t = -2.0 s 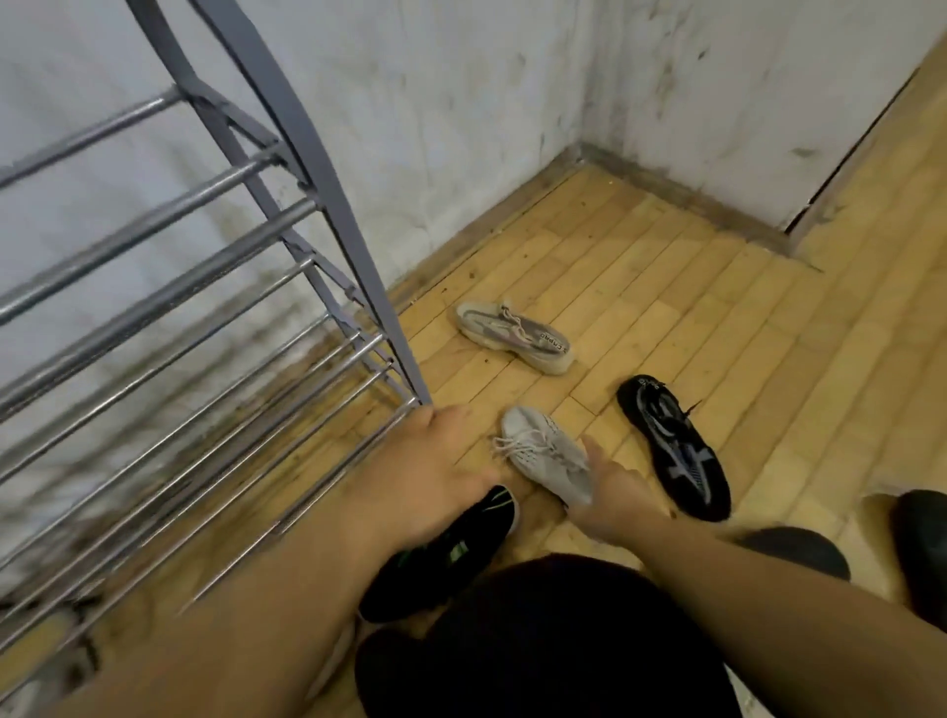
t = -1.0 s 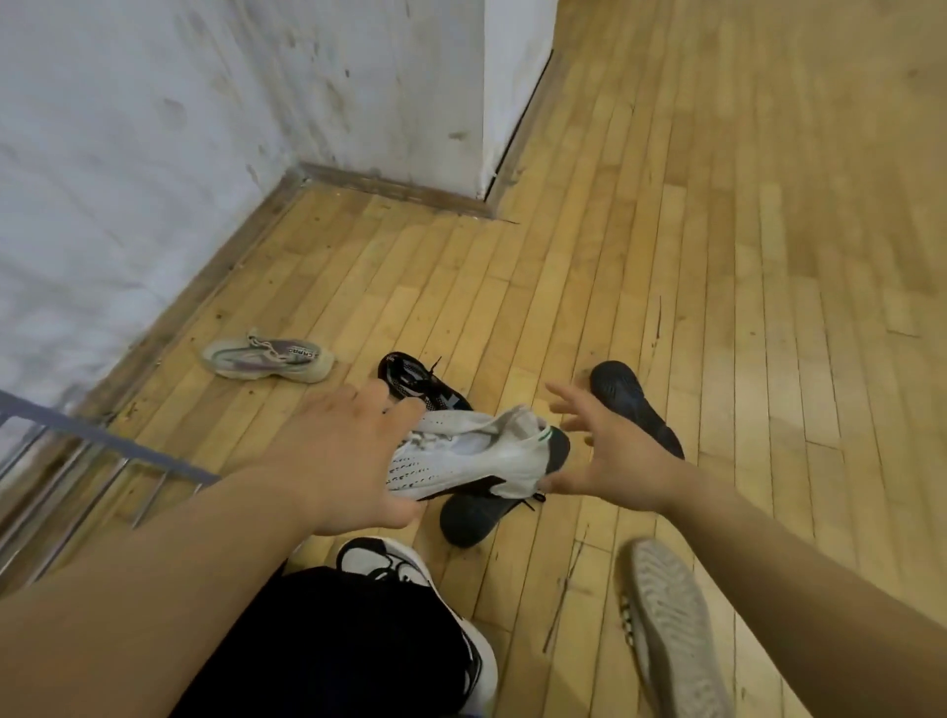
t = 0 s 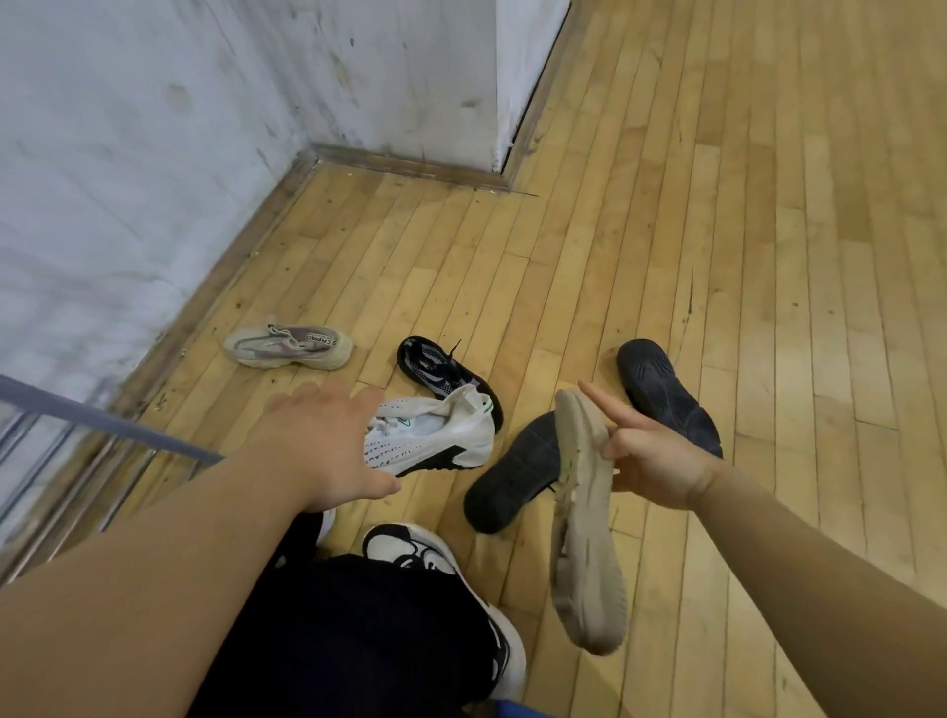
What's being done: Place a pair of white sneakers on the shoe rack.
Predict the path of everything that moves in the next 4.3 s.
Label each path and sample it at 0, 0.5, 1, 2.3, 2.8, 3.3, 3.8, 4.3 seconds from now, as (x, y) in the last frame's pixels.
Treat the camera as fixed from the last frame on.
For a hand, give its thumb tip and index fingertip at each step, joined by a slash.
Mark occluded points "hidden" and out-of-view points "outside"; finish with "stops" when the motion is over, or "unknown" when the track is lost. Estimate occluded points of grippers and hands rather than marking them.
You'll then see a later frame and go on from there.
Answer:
white sneaker with green label: (411, 434) (412, 432) outside outside outside hidden outside outside
beige sneaker with yellow streak: (587, 518) (536, 503) (536, 503) hidden hidden hidden hidden hidden
left hand: (408, 482)/(381, 395) (397, 481)/(374, 388) outside outside outside unknown
right hand: (597, 452)/(577, 382) (532, 432)/(531, 352) outside outside outside unknown

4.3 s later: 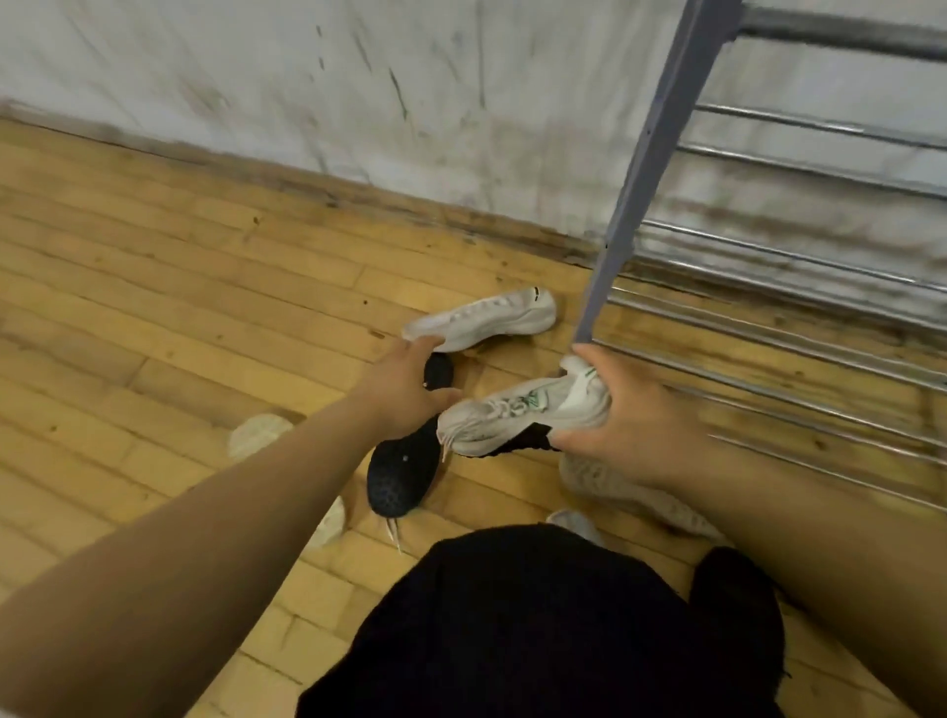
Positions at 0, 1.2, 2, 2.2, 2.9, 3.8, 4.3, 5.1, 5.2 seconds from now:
white sneaker with green label: (524, 412) (200, 603) outside outside hidden outside outside outside outside
black sneaker with green accents: hidden outside outside outside (168, 484) (750, 475) (707, 539) (644, 588) (644, 588)
left hand: (462, 389)/(437, 334) outside/(202, 690) outside outside unknown
right hand: (548, 435)/(572, 339) (208, 624)/(155, 491) outside/(268, 658) outside/(295, 644) unknown

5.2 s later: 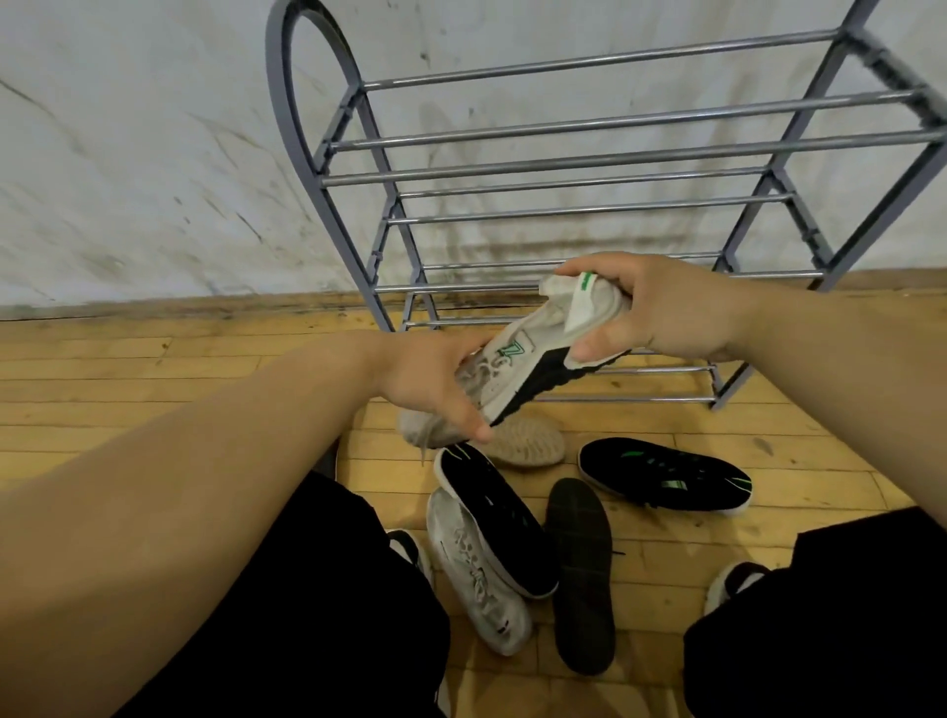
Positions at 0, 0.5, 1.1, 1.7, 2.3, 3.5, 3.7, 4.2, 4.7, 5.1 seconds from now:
white sneaker with green label: (515, 361) (396, 343) (291, 402) (334, 454) (330, 380) outside outside outside (310, 344) (43, 572)
beige sneaker with yellow streak: (518, 441) (518, 441) (518, 441) (488, 442) (441, 428) stops
left hand: (486, 430)/(503, 346) (369, 392)/(392, 323) (266, 443)/(264, 381) (330, 490)/(301, 448) (314, 443)/(294, 364) outside outside outside (247, 455)/(246, 300) (8, 678)/outside
right hand: (576, 360)/(549, 273) (463, 343)/(462, 272) (399, 427)/(400, 389) (428, 456)/(419, 422) (523, 392)/(492, 337) outside outside outside (384, 369)/(337, 216) (115, 585)/(54, 482)

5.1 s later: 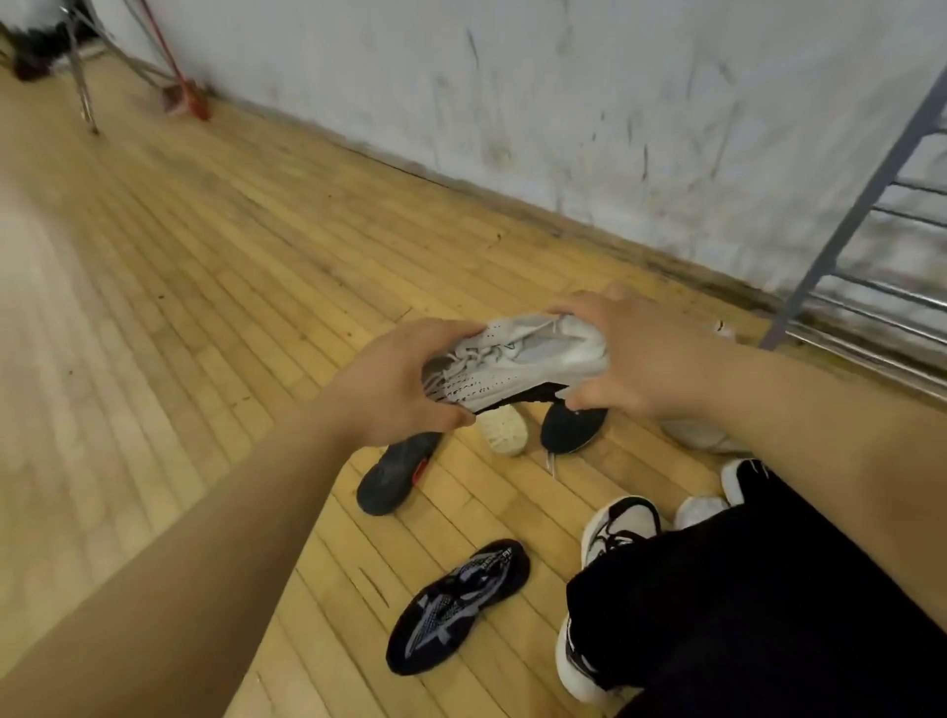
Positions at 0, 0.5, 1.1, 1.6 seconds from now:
white sneaker with green label: (518, 361) (621, 259) (647, 284) (652, 234)
white sneaker with green label: (573, 425) (573, 425) (583, 404) (581, 379)
left hand: (471, 419)/(480, 323) (535, 410)/(512, 360) (576, 452)/(581, 391) (585, 334)/(586, 322)
right hand: (562, 403)/(548, 300) (621, 303)/(679, 267) (653, 306)/(703, 282) (661, 266)/(711, 251)

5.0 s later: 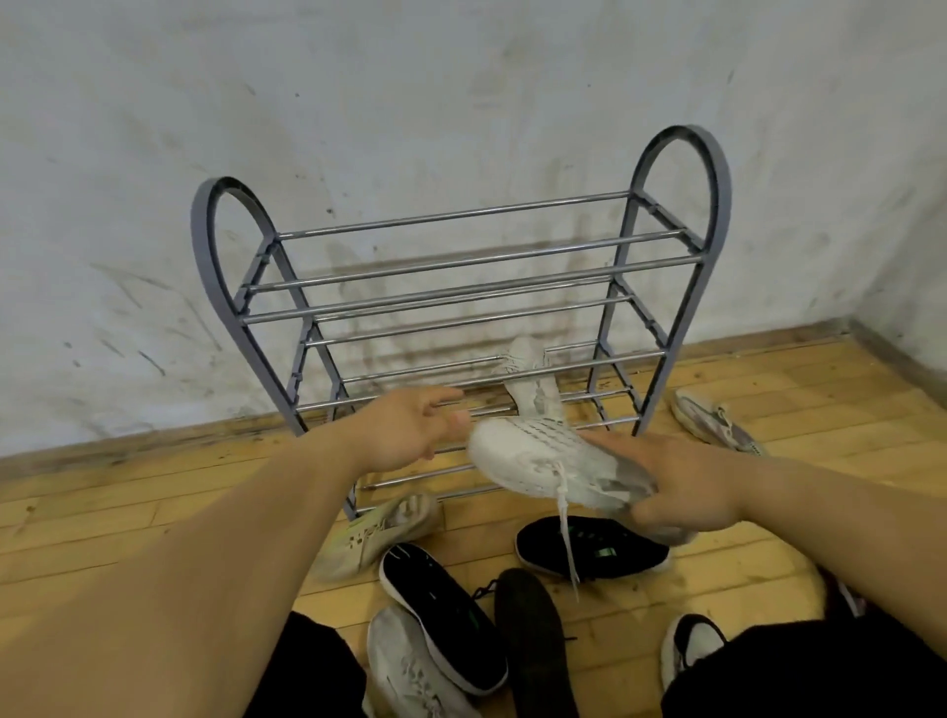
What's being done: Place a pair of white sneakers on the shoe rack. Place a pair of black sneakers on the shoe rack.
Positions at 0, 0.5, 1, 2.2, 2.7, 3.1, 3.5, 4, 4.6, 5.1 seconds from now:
white sneaker with green label: (570, 466) (623, 429) (598, 387) (589, 377) (598, 381) stops
black sneaker with green accents: (444, 617) (444, 617) (444, 617) (444, 617) (444, 617) (444, 617) (452, 629) (450, 636) (435, 638) (440, 626)
black sneaker with green accents: (592, 548) (592, 548) (592, 548) (592, 548) (592, 548) (592, 548) (581, 538) (578, 544) (569, 552) (592, 544)
left hand: (471, 408)/(466, 384) (552, 447)/(540, 398) (556, 436)/(540, 393) (566, 432)/(555, 391) (531, 488)/(523, 426) (438, 561)/(437, 495) (459, 617)/(476, 555) (437, 647)/(475, 579) (445, 622)/(464, 577) (453, 592)/(474, 551)
right hand: (628, 513)/(583, 425) (618, 444)/(639, 404) (598, 410)/(609, 383) (623, 423)/(611, 388) (611, 512)/(607, 482) (534, 556)/(506, 500) (591, 589)/(559, 517) (606, 565)/(572, 516) (567, 595)/(575, 527) (581, 563)/(568, 512)

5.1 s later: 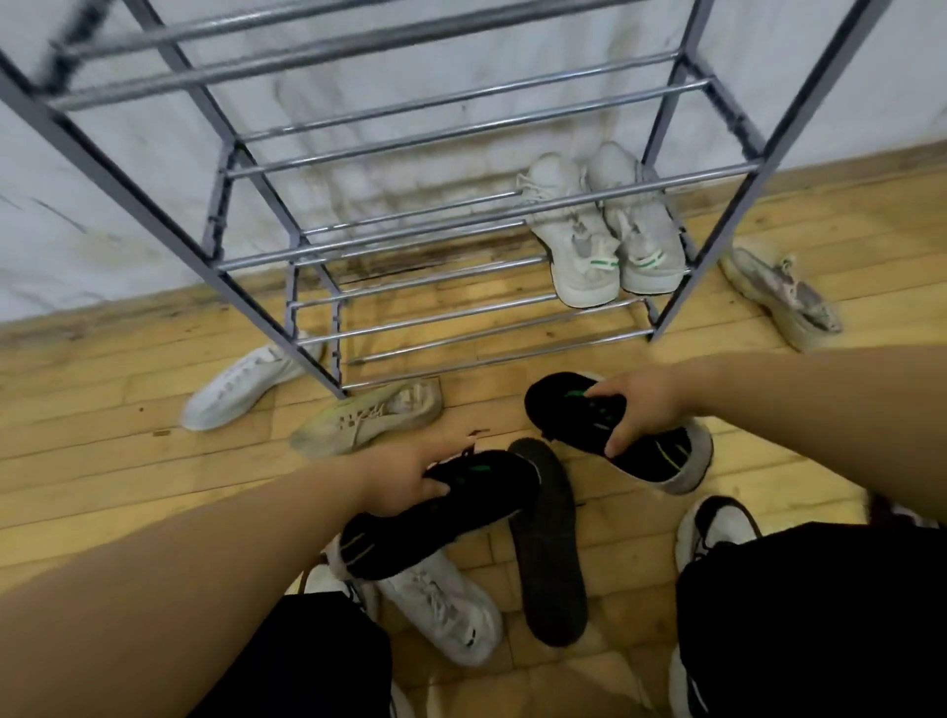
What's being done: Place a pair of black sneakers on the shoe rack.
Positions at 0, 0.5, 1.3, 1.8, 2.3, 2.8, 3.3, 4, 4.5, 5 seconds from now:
black sneaker with green accents: (436, 511) (559, 441) (565, 427) (562, 426) (561, 387) (567, 345) (572, 353) (573, 339) stops
black sneaker with green accents: (617, 431) (683, 415) (644, 430) (645, 428) (631, 390) (624, 344) stops
left hand: (447, 483)/(472, 437) (556, 435)/(539, 392) (611, 461)/(569, 400) (596, 484)/(553, 415) (591, 448)/(555, 388) (594, 385)/(570, 341) (590, 399)/(568, 345) (588, 371)/(559, 327) (576, 361)/(552, 329) (570, 370)/(554, 332)
right hand: (601, 452)/(587, 390) (685, 427)/(682, 380) (671, 465)/(687, 416) (648, 491)/(669, 424) (645, 466)/(661, 392) (632, 377)/(646, 328) (640, 376)/(647, 329) (629, 360)/(644, 316) (642, 354)/(652, 325) (637, 366)/(645, 333)

